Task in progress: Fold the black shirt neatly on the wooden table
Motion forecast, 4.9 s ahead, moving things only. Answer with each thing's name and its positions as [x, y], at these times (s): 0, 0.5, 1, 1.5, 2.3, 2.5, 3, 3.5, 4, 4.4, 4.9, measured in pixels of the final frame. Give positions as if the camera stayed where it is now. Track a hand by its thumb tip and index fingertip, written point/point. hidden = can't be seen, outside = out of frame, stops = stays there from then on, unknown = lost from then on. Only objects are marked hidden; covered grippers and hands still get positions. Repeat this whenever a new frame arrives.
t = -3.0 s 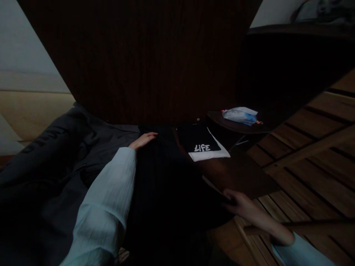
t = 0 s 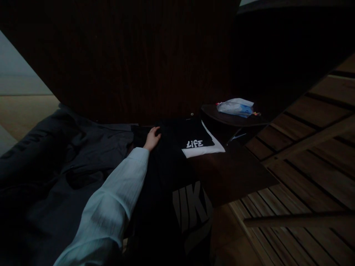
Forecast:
black Nike shirt: [168, 196] [168, 195] [159, 193] [166, 189] [162, 192] stops
left hand: [161, 134]/[161, 127] [160, 136]/[161, 128] [158, 134]/[158, 126] [150, 130]/[151, 123] [148, 141]/[146, 142] [150, 141]/[150, 143] [156, 146]/[152, 148] [149, 141]/[150, 147] stops

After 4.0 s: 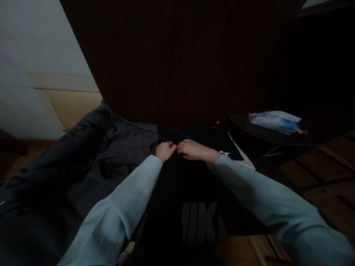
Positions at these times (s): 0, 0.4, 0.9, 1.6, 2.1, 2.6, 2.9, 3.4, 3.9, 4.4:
left hand: [174, 146]/[173, 151] [174, 145]/[173, 151] [174, 146]/[173, 150] [174, 146]/[173, 150] [174, 146]/[173, 150] [178, 153]/[174, 148] [179, 157]/[173, 150] [173, 198]/[171, 182] [172, 236]/[172, 232] [174, 236]/[174, 237]
right hand: [184, 155]/[179, 157] [183, 156]/[183, 158] [184, 158]/[182, 159] [187, 157]/[184, 159] [183, 153]/[182, 154] [179, 136]/[177, 138] [173, 136]/[175, 138] stops

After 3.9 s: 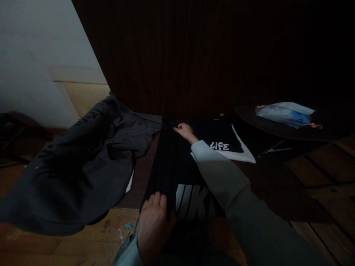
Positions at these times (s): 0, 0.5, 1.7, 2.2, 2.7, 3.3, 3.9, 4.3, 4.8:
black Nike shirt: [177, 183] [178, 183] [178, 183] [181, 183] [185, 182] [186, 183] [183, 181] [176, 181] [176, 181]
left hand: [166, 210]/[166, 207] [167, 210]/[168, 212] [196, 207]/[193, 200] [203, 214]/[207, 212] unknown
right hand: [174, 129]/[177, 132] [175, 129]/[177, 131] [182, 134]/[181, 136] [183, 135]/[181, 137] [184, 135]/[182, 137] [184, 135]/[182, 137] [182, 134]/[181, 136] [187, 133]/[185, 135] [183, 133]/[179, 129]

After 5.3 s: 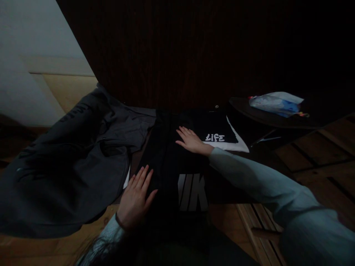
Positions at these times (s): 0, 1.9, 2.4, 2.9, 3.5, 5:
left hand: [155, 189]/[154, 171] [158, 210]/[157, 208] [166, 220]/[172, 212] [143, 213]/[144, 213] [120, 220]/[130, 212] [169, 128]/[168, 121]
right hand: [176, 142]/[176, 132] [172, 124]/[173, 123] [172, 123]/[174, 123] [169, 122]/[171, 125] [181, 116]/[178, 115] [174, 120]/[172, 116]

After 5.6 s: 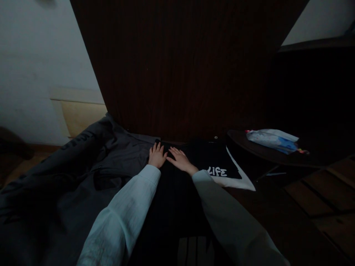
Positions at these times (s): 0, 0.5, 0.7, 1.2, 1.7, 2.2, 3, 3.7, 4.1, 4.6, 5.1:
black Nike shirt: [175, 225] [175, 229] [176, 228] [176, 229] [177, 228] [177, 229] [177, 231] [177, 230] [172, 218] [170, 214] [169, 213]
left hand: [166, 153]/[164, 146] [170, 156]/[171, 150] [170, 156]/[173, 150] [183, 156]/[181, 155] [184, 162]/[185, 158] [184, 156]/[188, 157] [181, 156]/[181, 149] [178, 162]/[177, 153] [175, 156]/[176, 149] [174, 154]/[176, 146] [159, 151]/[156, 140]
right hand: [168, 156]/[168, 150] [179, 149]/[176, 147] [181, 145]/[179, 145] [182, 141]/[181, 138] [182, 137]/[181, 135] [181, 136]/[179, 134] [181, 142]/[181, 141] [179, 145]/[174, 142] [174, 153]/[171, 150] [167, 183]/[167, 169] [184, 151]/[185, 147]

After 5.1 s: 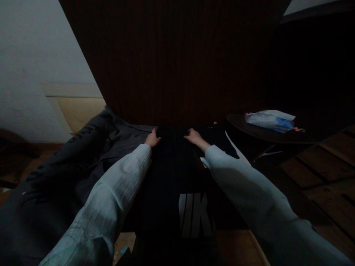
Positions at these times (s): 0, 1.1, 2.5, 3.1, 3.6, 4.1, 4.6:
black Nike shirt: [174, 192] [172, 179] [173, 188] [174, 188] [175, 193] [175, 196] [176, 198]
left hand: [161, 139]/[157, 130] [156, 134]/[156, 127] [167, 251]/[174, 231] [129, 239]/[147, 231] [149, 255]/[149, 239] [144, 254]/[150, 246] [148, 258]/[148, 247]
right hand: [184, 138]/[185, 134] [184, 132]/[182, 128] [207, 250]/[205, 240] unknown

